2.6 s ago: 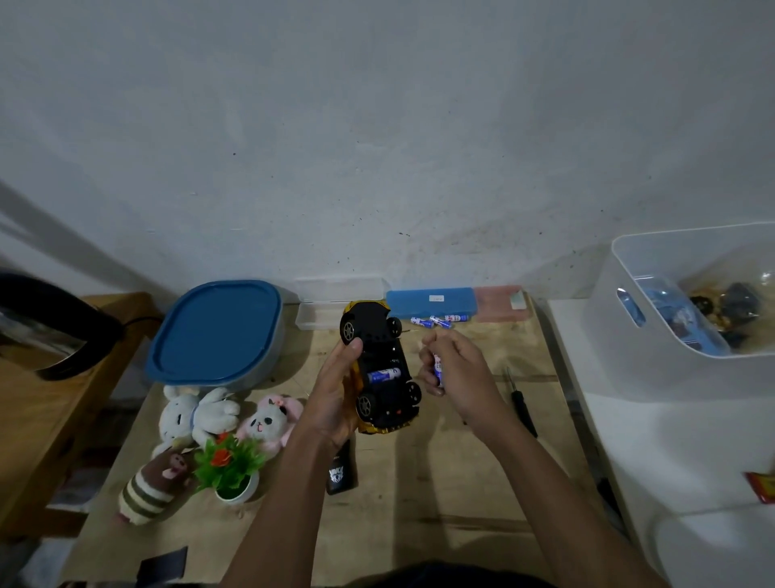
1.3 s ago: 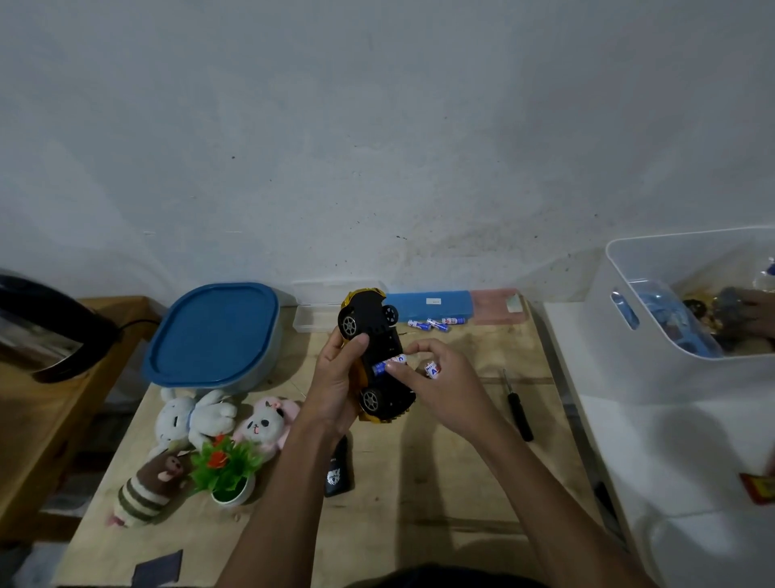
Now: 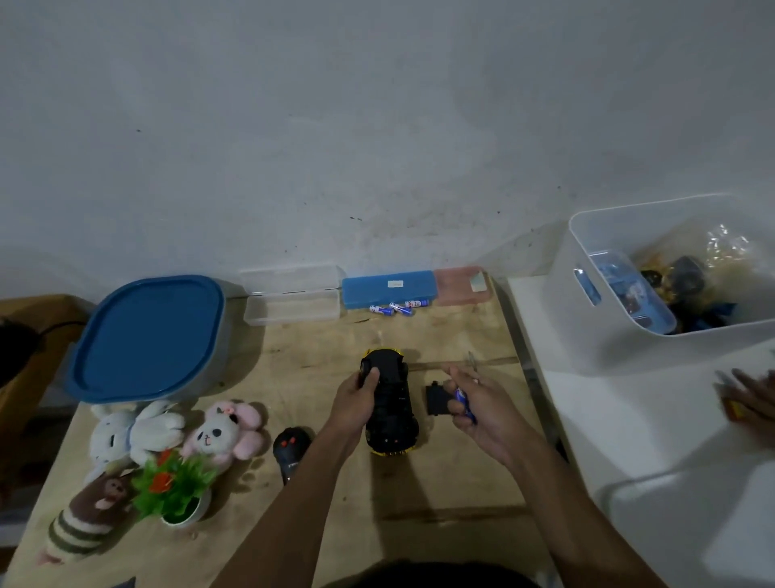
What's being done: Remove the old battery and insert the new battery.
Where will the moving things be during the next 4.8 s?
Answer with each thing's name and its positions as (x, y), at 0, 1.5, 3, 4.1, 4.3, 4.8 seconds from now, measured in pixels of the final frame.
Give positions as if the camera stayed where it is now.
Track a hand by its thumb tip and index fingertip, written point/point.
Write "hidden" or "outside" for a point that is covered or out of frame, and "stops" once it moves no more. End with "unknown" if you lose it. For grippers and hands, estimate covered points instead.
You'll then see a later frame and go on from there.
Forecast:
blue and white AA battery: (464, 404) hidden (450, 297) (445, 291) stops
left hand: (377, 367)/(387, 374) (445, 303)/(445, 315) (441, 297)/(447, 311) (444, 290)/(445, 301) (437, 288)/(437, 301) (384, 376)/(382, 385)
right hand: (451, 369)/(438, 370) (465, 299)/(464, 283) (454, 284)/(459, 281) (464, 295)/(466, 283) (448, 304)/(448, 295) (432, 322)/(429, 313)

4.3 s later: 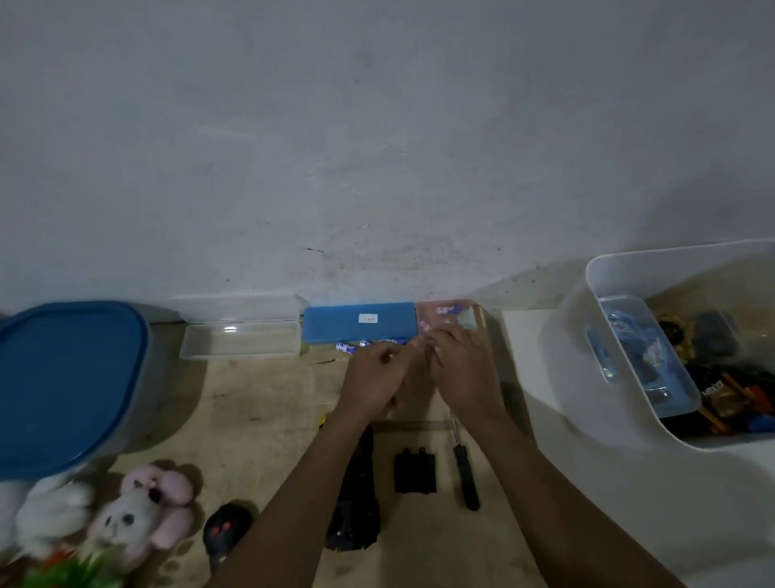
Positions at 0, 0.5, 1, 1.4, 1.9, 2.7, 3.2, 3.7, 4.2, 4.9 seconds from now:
black and yellow toy car: (354, 485) (351, 474) (339, 458) (321, 447) (302, 461) (234, 436) (244, 430) (262, 438) (259, 441) (292, 439)
blue and white AA battery: (385, 344) (385, 344) (404, 353) (326, 420) (298, 453) (229, 423) (239, 416) (259, 425) (255, 429) (296, 417)
blue and white AA battery: (346, 348) (346, 348) (346, 348) (346, 348) (346, 348) (296, 399) (324, 379) (291, 408) (302, 408) (316, 408)
left hand: (412, 339)/(412, 353) (342, 445)/(340, 450) (319, 429)/(321, 432) (291, 423)/(303, 420) (273, 445)/(282, 437) (196, 420)/(204, 416) (208, 412)/(214, 405) (235, 420)/(241, 408) (233, 424)/(235, 405) (265, 416)/(273, 387)
right hand: (426, 349)/(427, 336) (406, 367)/(404, 353) (403, 359)/(405, 344) (320, 425)/(329, 410) (298, 456)/(307, 447) (282, 418)/(284, 392) (294, 396)/(286, 382) (252, 458)/(247, 437) (234, 474)/(237, 441) (261, 456)/(290, 413)

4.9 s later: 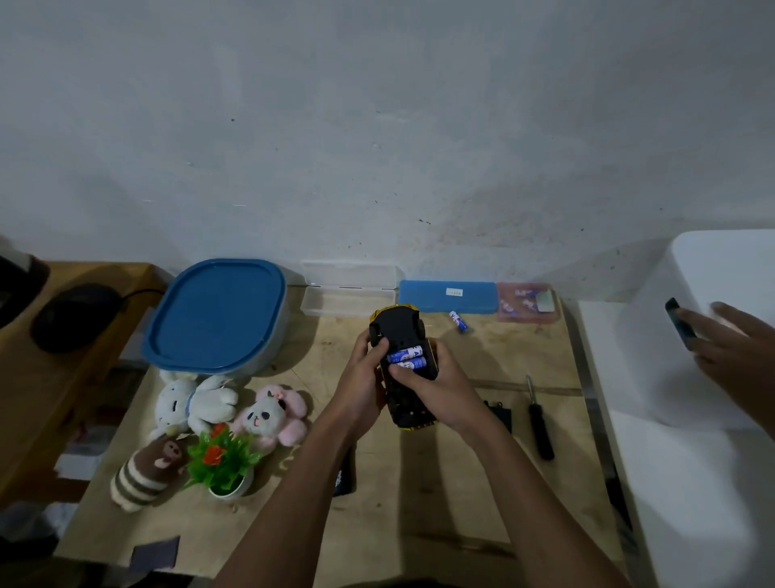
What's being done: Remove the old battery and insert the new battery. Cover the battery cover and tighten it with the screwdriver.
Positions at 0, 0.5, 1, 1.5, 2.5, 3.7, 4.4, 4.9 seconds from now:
black and yellow toy car: (404, 366) (409, 356) (403, 344) (403, 352) (403, 359) (419, 369) (421, 381) (431, 387)
black battery cover: (499, 417) (499, 417) (499, 417) hidden hidden (494, 424) (491, 424) (444, 378)
blue and white AA battery: (406, 354) (405, 344) (397, 331) (400, 338) (404, 345) (416, 354) (419, 366) (415, 373)
blue and white AA battery: (411, 364) (415, 333) (405, 314) (405, 350) (402, 373) (421, 380) (429, 399) (420, 406)
blue and white AA battery: (458, 321) (458, 318) (454, 327) (429, 344) (411, 367) (421, 377) (424, 390) (431, 397)
left hand: (388, 342)/(392, 325) (390, 332)/(391, 322) (382, 320)/(380, 303) (385, 324)/(381, 306) (386, 332)/(377, 304) (400, 341)/(397, 314) (406, 353)/(405, 325) (416, 352)/(410, 320)
right hand: (390, 363)/(407, 341) (456, 316)/(468, 312) (455, 320)/(449, 315) (429, 340)/(438, 328) (428, 358)/(429, 357) (490, 415)/(506, 397) (504, 417)/(504, 412) (466, 367)/(461, 360)

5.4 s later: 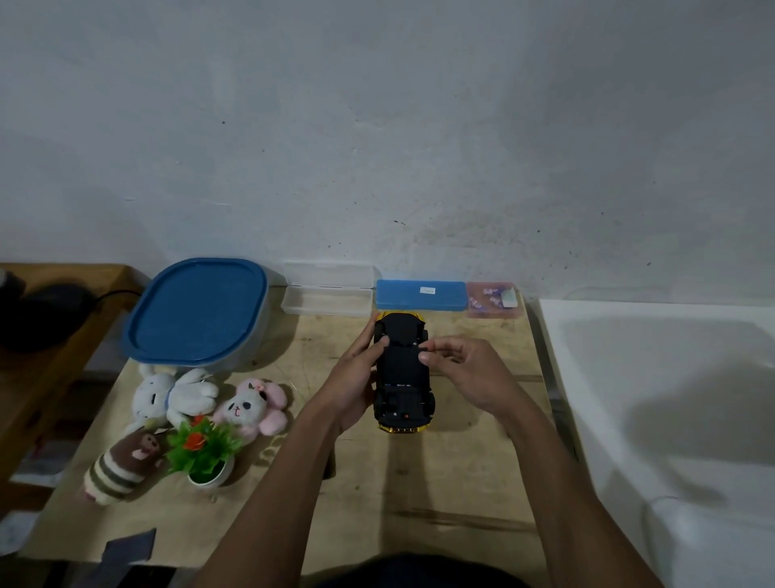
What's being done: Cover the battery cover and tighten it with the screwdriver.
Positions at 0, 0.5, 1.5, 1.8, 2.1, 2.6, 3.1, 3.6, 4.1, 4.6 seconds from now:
black and yellow toy car: (402, 371) (402, 375) (410, 379) (412, 366) (410, 357) (397, 353) stops
black-handled screwdriver: hidden hidden hidden (503, 395) (491, 376) (445, 350) (442, 351) (446, 345) (446, 342) (454, 338)
left hand: (389, 337)/(386, 311) (391, 339)/(397, 318) (402, 363)/(391, 323) (404, 352)/(398, 312) (401, 345)/(388, 305) (391, 340)/(371, 300) (393, 342)/(373, 299) (395, 345)/(381, 298) (393, 343)/(389, 297) (397, 343)/(389, 296)
right hand: (419, 353)/(417, 345) (423, 360)/(420, 351) (421, 361)/(428, 357) (487, 401)/(503, 394) (486, 378)/(479, 385) (437, 348)/(436, 349) (436, 348)/(437, 348) (435, 345)/(442, 351) (439, 333)/(452, 343) (448, 319)/(460, 322)

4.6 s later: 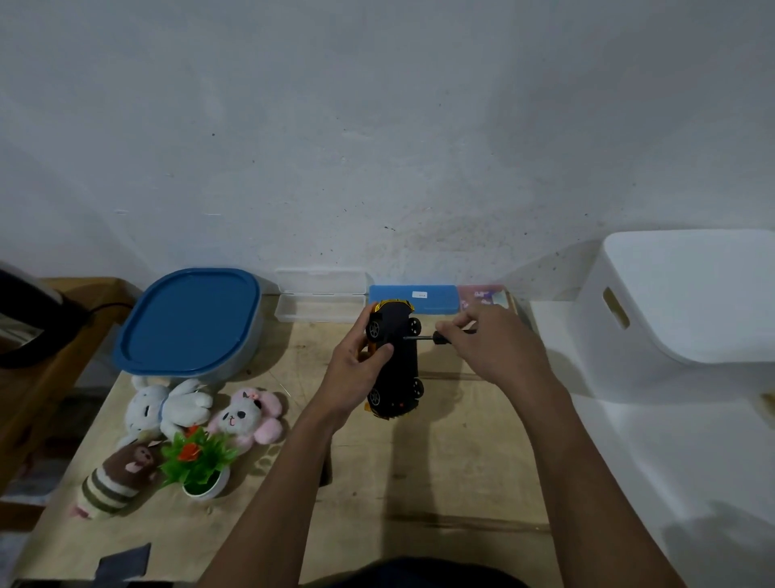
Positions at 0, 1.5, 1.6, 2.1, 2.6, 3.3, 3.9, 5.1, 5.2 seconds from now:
black and yellow toy car: (394, 359) (373, 349) (372, 350) (376, 367) (380, 363) (389, 359) (383, 349) (375, 348) (375, 345)
black battery cover: (398, 360) (378, 350) (377, 351) (381, 367) (385, 363) (393, 359) (387, 349) (380, 348) (380, 346)
black-handled screwdriver: (441, 338) (423, 332) (424, 330) (425, 341) (428, 341) (431, 337) (427, 332) (423, 332) (423, 325)
left hand: (389, 346)/(380, 300) (369, 335)/(365, 290) (368, 337)/(363, 290) (372, 353)/(366, 304) (375, 350)/(366, 302) (384, 346)/(372, 297) (377, 334)/(367, 287) (371, 335)/(361, 287) (370, 333)/(360, 286)
right hand: (438, 321)/(450, 324) (416, 338)/(435, 331) (420, 334)/(436, 332) (424, 331)/(437, 343) (423, 337)/(440, 343) (426, 324)/(448, 343) (416, 335)/(446, 352) (419, 337)/(432, 331) (417, 324)/(436, 331)

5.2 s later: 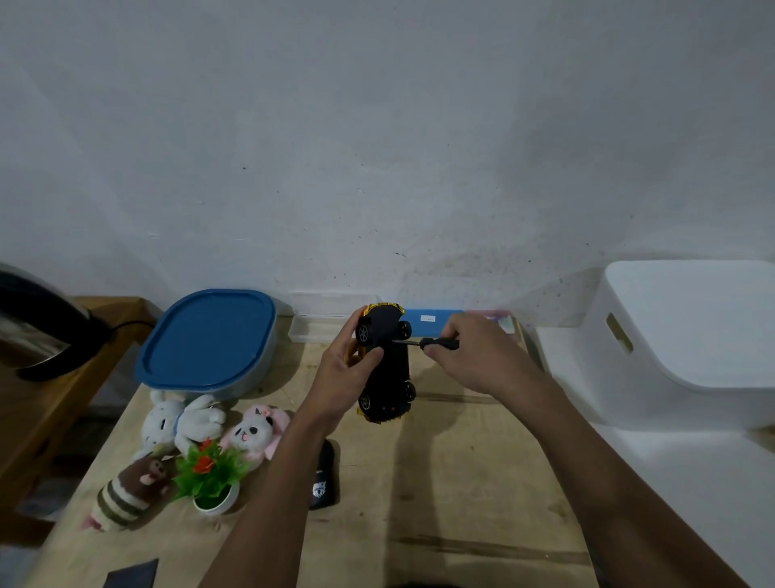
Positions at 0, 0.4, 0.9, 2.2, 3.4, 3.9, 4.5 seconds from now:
black-handled screwdriver: (431, 343) (431, 344) (431, 346) (429, 352) (431, 355) (426, 361) (427, 365)
right hand: (425, 341)/(443, 349) (423, 347)/(442, 349) (421, 341)/(442, 351) (427, 341)/(449, 365) (423, 359)/(438, 353) (417, 362)/(441, 378) (425, 356)/(427, 379)

